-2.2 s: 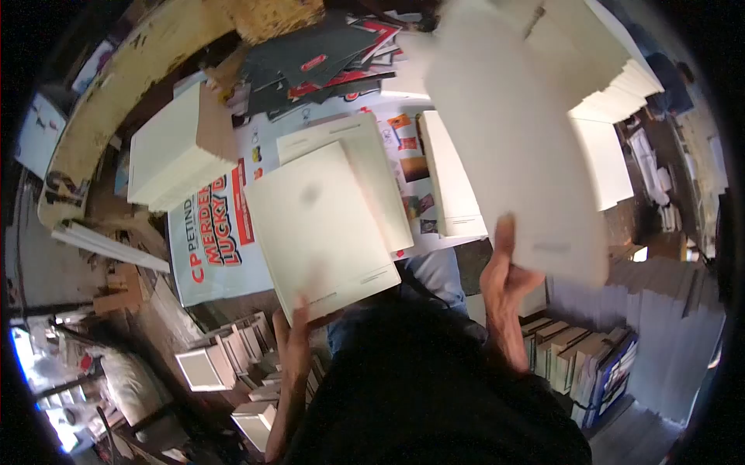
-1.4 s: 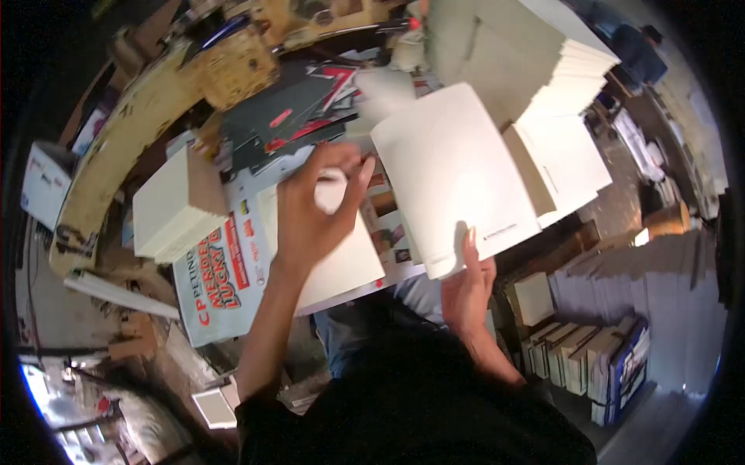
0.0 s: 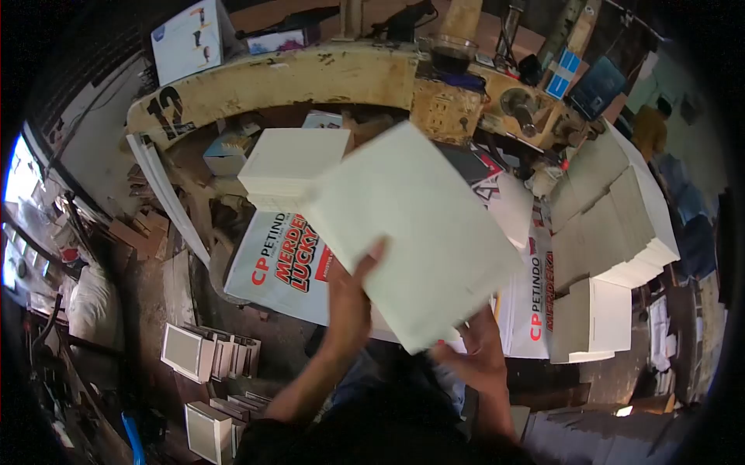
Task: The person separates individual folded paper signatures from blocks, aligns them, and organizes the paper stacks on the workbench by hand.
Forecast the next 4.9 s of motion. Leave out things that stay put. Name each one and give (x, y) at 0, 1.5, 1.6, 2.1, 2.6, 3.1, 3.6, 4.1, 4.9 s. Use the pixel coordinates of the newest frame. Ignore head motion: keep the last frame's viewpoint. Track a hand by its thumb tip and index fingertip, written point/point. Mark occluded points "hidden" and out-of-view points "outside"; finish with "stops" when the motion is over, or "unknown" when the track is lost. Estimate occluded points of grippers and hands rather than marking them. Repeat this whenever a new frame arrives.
stack of cream folded signatures: (410, 232) (425, 270) (432, 275) (432, 275) (294, 128) (303, 149) (296, 148) stops
thick block of cream signatures: (600, 316) (600, 316) (600, 316) (600, 316) (600, 316) (600, 316) (600, 316) (598, 327) (558, 293)
left hand: (380, 247)/(380, 233) (349, 297)/(342, 254) (369, 298)/(361, 255) (377, 300)/(365, 265) (244, 100)/(240, 108) (240, 138)/(223, 133) (490, 223)/(499, 215) (594, 298)/(576, 300) (511, 327)/(529, 286)
right hand: (434, 338)/(463, 291) (460, 323)/(475, 272) (463, 314)/(481, 267) (464, 315)/(479, 281) (317, 158)/(319, 160) (371, 195)/(391, 199) (634, 336)/(622, 344) (617, 349)/(612, 365) (615, 331)/(562, 305)

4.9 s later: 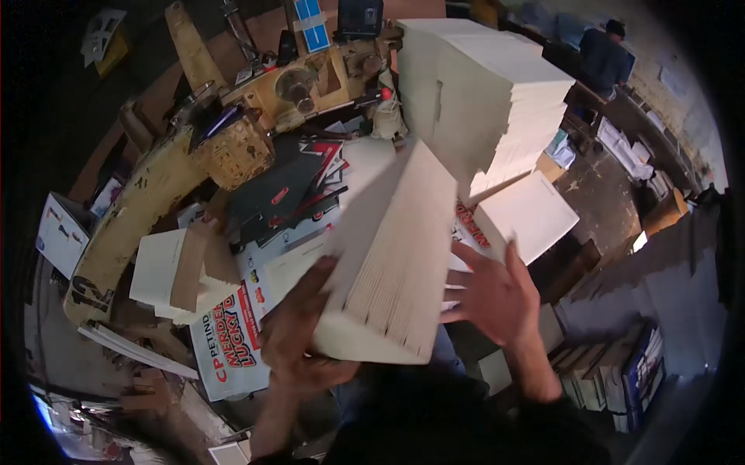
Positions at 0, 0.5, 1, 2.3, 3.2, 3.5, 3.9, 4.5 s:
thick block of cream signatures: (384, 258) (275, 285) (325, 312) (325, 312) hidden hidden hidden hidden
thick block of cream signatures: (526, 219) (526, 219) (526, 219) (296, 269) (293, 295) (309, 290) (314, 279) (314, 279)
left hand: (359, 323)/(327, 285) (313, 359)/(318, 351) (348, 355)/(337, 327) (234, 310)/(292, 310) (234, 311)/(250, 299) (288, 314)/(249, 278) (354, 357)/(363, 309) (351, 359)/(356, 313)
right hand: (511, 237)/(433, 247) (303, 287)/(295, 261) (488, 214)/(504, 192) (387, 312)/(357, 193) (344, 310)/(350, 271) (393, 278)/(364, 272) (385, 338)/(377, 327) (381, 343)/(376, 332)

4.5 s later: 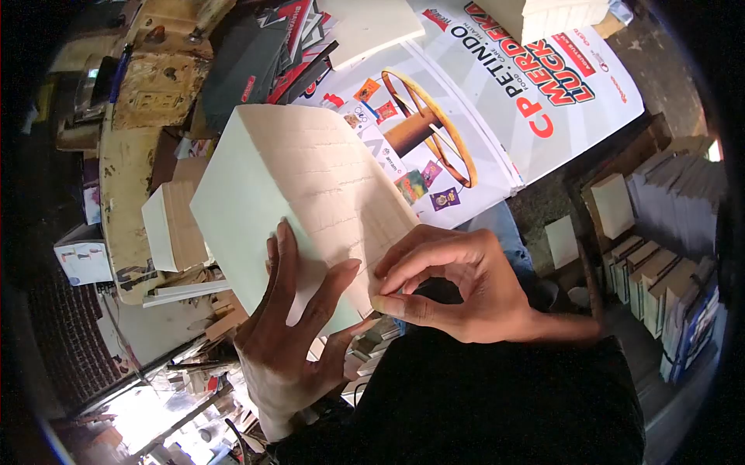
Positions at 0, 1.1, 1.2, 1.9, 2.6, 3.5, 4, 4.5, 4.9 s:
left hand: (357, 322)/(348, 262) (369, 315)/(351, 257) (372, 315)/(349, 257) (184, 363)/(182, 331) (386, 315)/(347, 239) (364, 314)/(354, 251) (358, 317)/(339, 256) (337, 336)/(258, 293) (354, 311)/(319, 256)
right hand: (392, 310)/(382, 295) (394, 308)/(389, 297) (394, 310)/(386, 297) (321, 336)/(260, 311) (486, 162)/(478, 148) (393, 304)/(388, 292) (401, 297)/(397, 290) (321, 282)/(336, 254) (573, 212)/(577, 141)

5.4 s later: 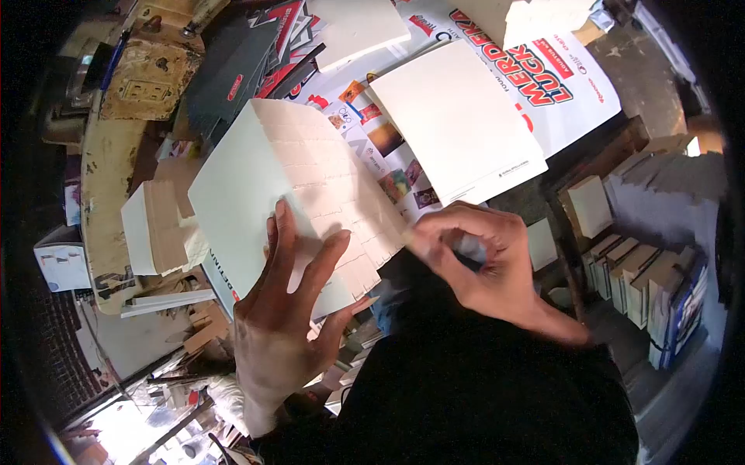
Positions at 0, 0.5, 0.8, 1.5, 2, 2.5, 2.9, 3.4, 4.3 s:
left hand: (355, 302)/(343, 234) (348, 309)/(333, 237) (360, 308)/(318, 252) (372, 297)/(356, 233) (345, 309)/(334, 244) (345, 310)/(337, 241) (348, 305)/(305, 248) (179, 293)/(169, 256) (347, 277)/(297, 222)
right hand: (425, 247)/(415, 221) (384, 283)/(385, 276) (352, 281)/(349, 230) (462, 211)/(445, 183) (370, 296)/(354, 261) (368, 291)/(344, 229) (362, 306)/(358, 209) (333, 286)/(281, 247) (500, 173)/(490, 161)

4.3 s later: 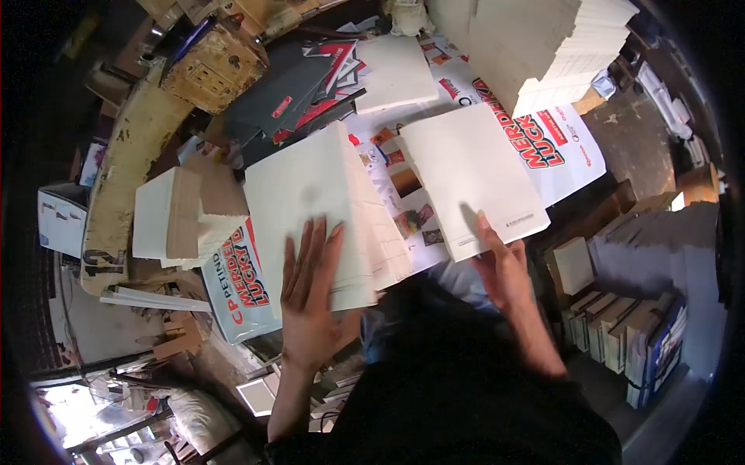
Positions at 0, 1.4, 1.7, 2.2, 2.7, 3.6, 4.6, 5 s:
bundle of cream folded signatures: (471, 180) (473, 184) (486, 211) (480, 258) (507, 249) (528, 175) (291, 277) (102, 209)
left hand: (369, 286)/(339, 230) (438, 203)/(408, 199) (472, 243)/(439, 209) (452, 310)/(446, 288) (486, 310)/(467, 275) (486, 207)/(457, 180) (196, 286)/(218, 258) (54, 275)/(57, 251)
right hand: (500, 218)/(491, 209) (511, 167)/(516, 141) (515, 208)/(520, 178) (510, 283)/(505, 264) (560, 250)/(552, 208) (558, 204)/(574, 158) (355, 318)/(353, 247) (79, 241)/(95, 219)

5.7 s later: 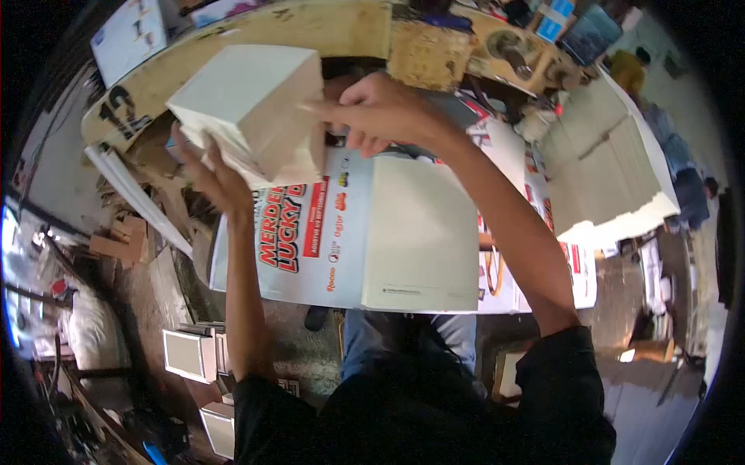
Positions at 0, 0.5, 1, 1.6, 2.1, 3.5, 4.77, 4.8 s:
thick block of cream signatures: (421, 238) (418, 238) (448, 242) (448, 235) stops
left hand: (207, 137)/(180, 126) (347, 244)/(345, 231) (431, 245)/(420, 200) (482, 305)/(500, 277) (486, 305)/(494, 272) (482, 301)/(498, 261) (441, 223)/(427, 189) (421, 189)/(411, 166)
right hand: (308, 115)/(342, 131) (493, 233)/(475, 211) (504, 249)/(491, 226) (498, 308)/(496, 299) (485, 309)/(498, 290) (510, 284)/(494, 299) (475, 309)/(492, 277) (477, 309)/(490, 277)

